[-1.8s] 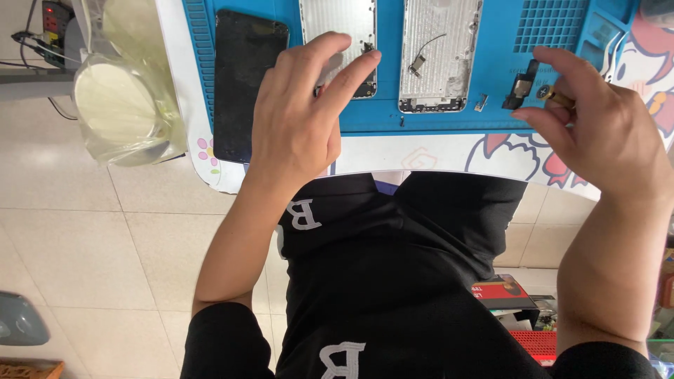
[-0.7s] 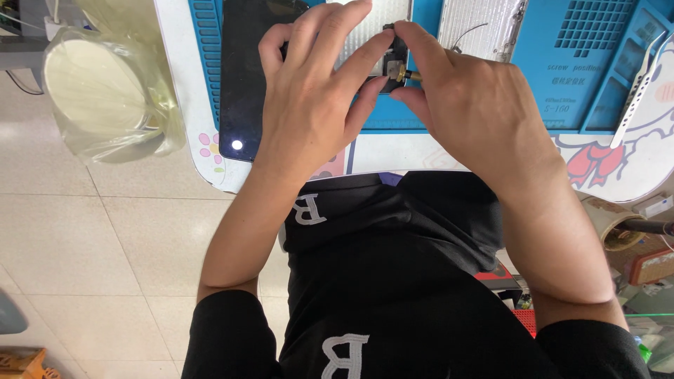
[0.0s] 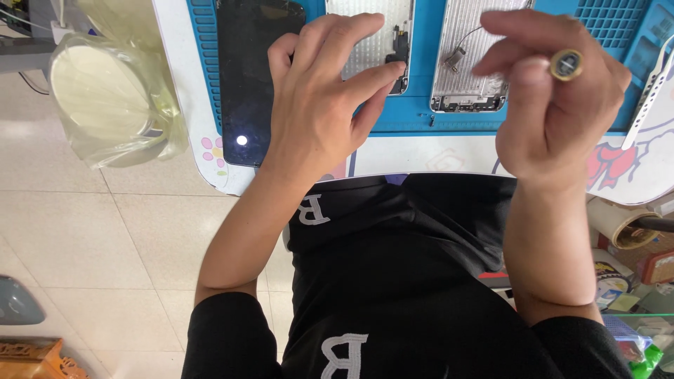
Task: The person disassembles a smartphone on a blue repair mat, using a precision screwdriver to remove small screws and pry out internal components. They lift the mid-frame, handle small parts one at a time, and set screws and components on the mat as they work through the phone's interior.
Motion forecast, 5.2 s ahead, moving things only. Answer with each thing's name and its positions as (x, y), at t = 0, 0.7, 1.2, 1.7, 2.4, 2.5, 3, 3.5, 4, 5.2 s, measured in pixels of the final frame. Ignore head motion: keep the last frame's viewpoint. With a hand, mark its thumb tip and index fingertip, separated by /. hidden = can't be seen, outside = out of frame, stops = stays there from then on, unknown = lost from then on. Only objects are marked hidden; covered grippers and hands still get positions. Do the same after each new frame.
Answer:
gold precision screwdriver: (558, 65) (511, 82) (495, 81) (482, 84) (474, 83) (473, 82) (478, 85) (494, 85) (519, 91) (519, 97)
black phone speaker module: (399, 53) (397, 66) stops
left hand: (379, 90)/(392, 77) (389, 86)/(384, 71) (387, 85)/(384, 68) (390, 86)/(385, 65) (393, 89)/(383, 67) (393, 88)/(383, 66) (390, 90)/(383, 68) (391, 91)/(383, 66) (422, 126)/(416, 87) (430, 122)/(421, 124)
right hand: (535, 61)/(500, 31) (544, 102)/(497, 80) (506, 88)/(474, 81) (489, 91)/(463, 83) (471, 89)/(451, 83) (471, 89)/(451, 83) (488, 89)/(462, 85) (515, 93)/(474, 84) (584, 92)/(511, 92) (575, 93)/(521, 84)

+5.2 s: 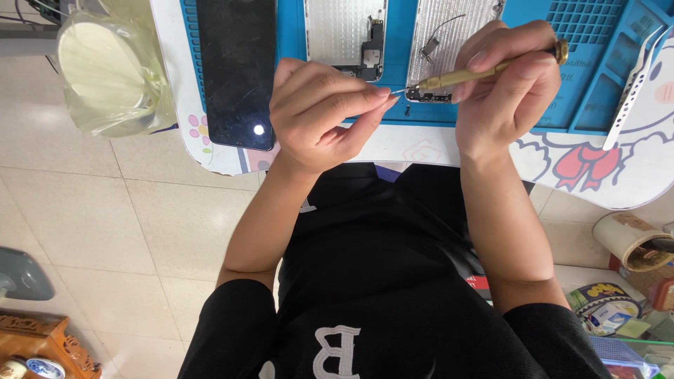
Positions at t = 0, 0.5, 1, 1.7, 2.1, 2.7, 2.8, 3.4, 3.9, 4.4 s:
left hand: (396, 96)/(383, 94) (395, 93)/(386, 79) (395, 95)/(386, 80) (396, 93)/(388, 78) (396, 94)/(387, 80) (397, 93)/(387, 82) (397, 92)/(388, 81) (396, 93)/(388, 81) (396, 93)/(388, 80) (395, 99)/(380, 73)
right hand: (533, 64)/(486, 60) (506, 69)/(488, 55) (482, 71)/(472, 57) (483, 66)/(471, 51) stops

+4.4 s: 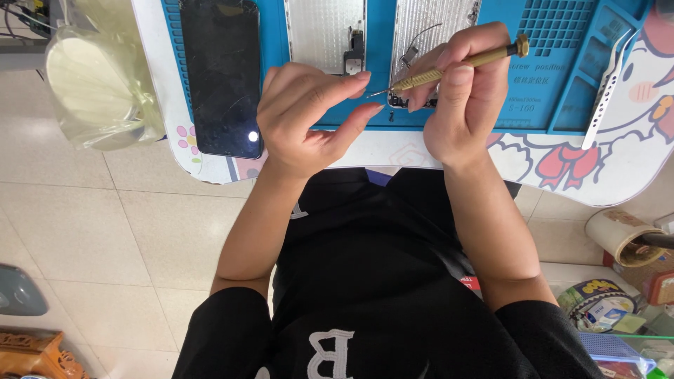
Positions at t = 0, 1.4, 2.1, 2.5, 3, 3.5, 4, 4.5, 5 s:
gold precision screwdriver: (453, 68) (426, 79) (417, 78) (422, 78) (422, 77) (419, 79) (416, 80) (414, 82) (411, 79)
left hand: (380, 105)/(362, 81) (332, 97)/(340, 78) (329, 88)/(338, 67) (339, 66)/(340, 48) (330, 60)/(342, 47) (341, 57)/(343, 46) (337, 64)/(343, 44) (343, 67)/(342, 39) (343, 67)/(340, 41)
right hand: (462, 71)/(451, 58) (411, 79)/(419, 67) (400, 84)/(416, 65) (403, 84)/(414, 66) (400, 83)/(415, 65) (396, 89)/(413, 69) (394, 91)/(413, 72) (388, 90)/(410, 71) (387, 87)/(407, 68)

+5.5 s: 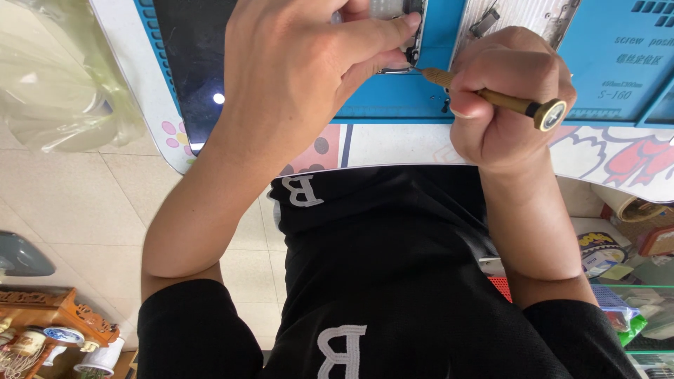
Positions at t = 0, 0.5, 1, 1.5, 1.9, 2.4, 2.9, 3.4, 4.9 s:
gold precision screwdriver: (490, 95) (484, 98) (462, 103) (464, 102) (428, 102) (431, 104) (411, 101) (439, 119) (525, 59)
left hand: (400, 70)/(403, 29) (398, 70)/(400, 31) (393, 75)/(403, 34) (391, 76)/(394, 46) (394, 73)/(379, 62) (396, 73)/(370, 68) (399, 74)/(377, 61) (397, 70)/(389, 45) (393, 33)/(386, 29)
right hand: (451, 105)/(479, 71) (436, 112)/(465, 75) (411, 109)/(437, 91) (419, 119)/(462, 76) (426, 120)/(454, 109) (422, 118)/(486, 109) (436, 114)/(469, 125) (423, 112)/(451, 122) (510, 68)/(553, 44)

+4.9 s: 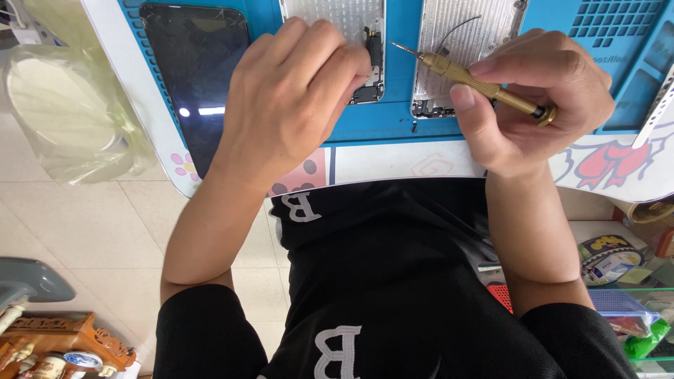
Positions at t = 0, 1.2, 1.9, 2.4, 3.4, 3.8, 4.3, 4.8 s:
gold precision screwdriver: (476, 83) (481, 80) (467, 94) (463, 98) (490, 138) (443, 155) (442, 151) (458, 157)
left hand: (364, 68)/(356, 66) (316, 150)/(308, 145) (324, 125)/(305, 124) (320, 112)/(310, 102) (356, 139)/(361, 128) (356, 144)/(365, 138) (357, 142)/(365, 137) (392, 155)/(379, 136)
right hand: (464, 90)/(497, 70) (462, 77)/(494, 67) (447, 89)/(474, 82) (444, 91)/(468, 85) (471, 130)/(494, 124) (431, 145)/(438, 142) (427, 144)/(430, 140) (449, 157)/(455, 148)

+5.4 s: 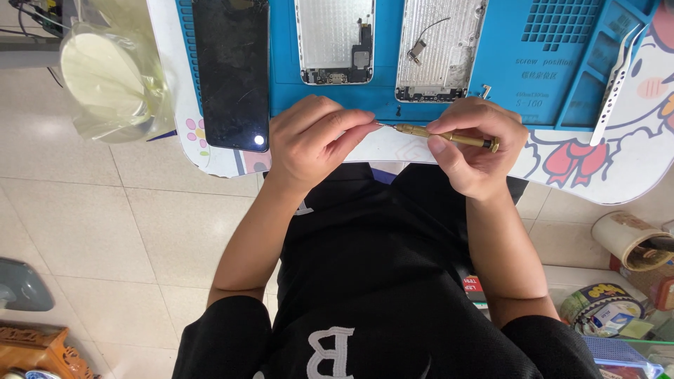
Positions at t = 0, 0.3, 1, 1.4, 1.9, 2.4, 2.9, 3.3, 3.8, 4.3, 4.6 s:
gold precision screwdriver: (442, 136) (441, 137) (437, 141) (436, 141) (436, 141) (437, 139) (437, 139) (438, 139) (438, 137) (470, 119) (463, 68)
left hand: (379, 125)/(367, 116) (380, 130)/(363, 121) (380, 131)/(359, 127) (381, 133)/(359, 129) (381, 134)/(359, 129) (377, 128)/(366, 118) (376, 129)/(367, 123) (378, 131)/(366, 125) (380, 133)/(367, 112) (360, 112)/(361, 90) (351, 101)/(340, 67)
right hand: (434, 138)/(439, 128) (434, 137)/(437, 128) (429, 142)/(432, 133) (429, 142)/(432, 133) (428, 141)/(428, 133) (429, 140)/(430, 131) (429, 142)/(430, 131) (430, 139)/(431, 129) (430, 138)/(431, 128) (459, 118)/(466, 112) (449, 68)/(455, 63)

